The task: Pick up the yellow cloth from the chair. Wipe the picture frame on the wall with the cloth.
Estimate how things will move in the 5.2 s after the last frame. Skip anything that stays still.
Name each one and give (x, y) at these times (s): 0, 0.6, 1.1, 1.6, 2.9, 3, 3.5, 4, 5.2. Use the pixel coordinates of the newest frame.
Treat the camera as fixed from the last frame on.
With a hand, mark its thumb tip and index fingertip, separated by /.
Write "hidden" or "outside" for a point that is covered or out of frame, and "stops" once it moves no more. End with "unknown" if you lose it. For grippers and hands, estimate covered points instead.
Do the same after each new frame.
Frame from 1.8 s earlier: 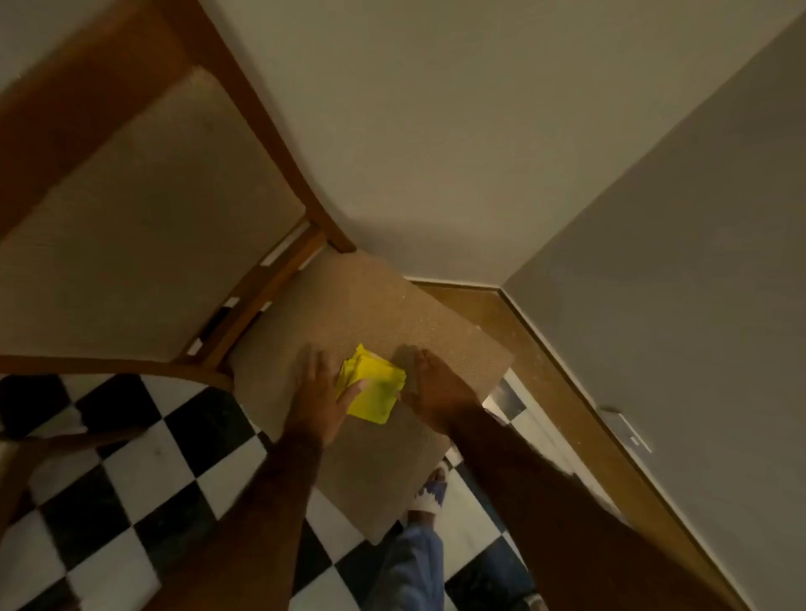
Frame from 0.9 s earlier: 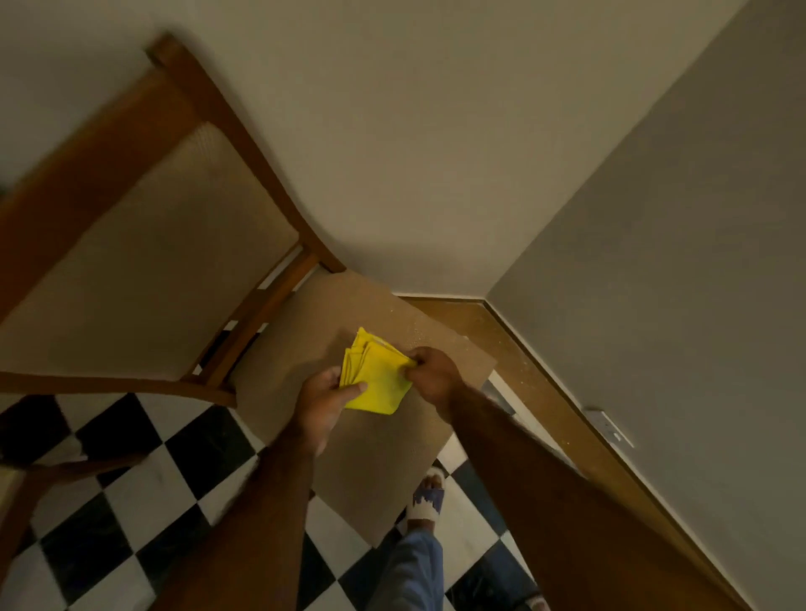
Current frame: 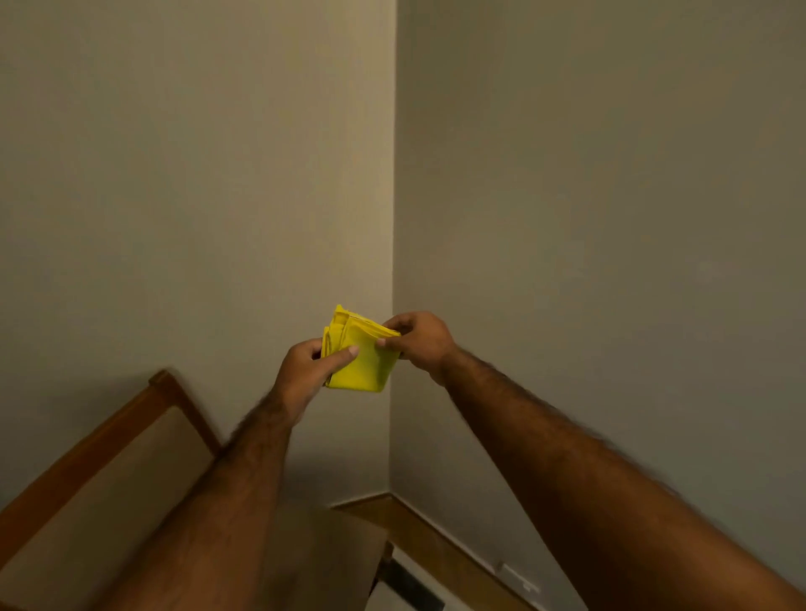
folded yellow cloth: (359, 352) (536, 97) outside hidden outside outside hidden hidden hidden
left hand: (355, 353)/(351, 356) (535, 85)/(523, 63) outside unknown
right hand: (379, 348)/(382, 338) (572, 93)/(572, 82) outside unknown

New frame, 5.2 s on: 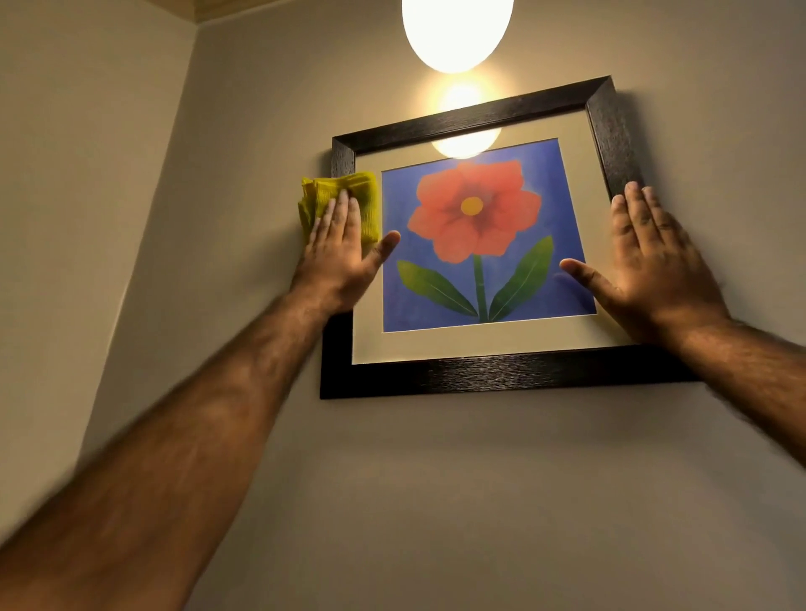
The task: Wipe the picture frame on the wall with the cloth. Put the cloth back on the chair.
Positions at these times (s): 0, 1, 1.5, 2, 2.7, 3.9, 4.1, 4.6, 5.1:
folded yellow cloth: (340, 209) (337, 271) (337, 243) (341, 295) (338, 300) outside outside hidden hidden
left hand: (392, 236)/(349, 200) (389, 309)/(346, 263) (392, 289)/(349, 242) (339, 278)/(341, 271) (330, 286)/(311, 282) outside outside unknown
right hand: (571, 262)/(629, 196) (570, 261)/(628, 196) (569, 261)/(629, 196) (569, 261)/(630, 196) (570, 260)/(629, 198) outside outside unknown

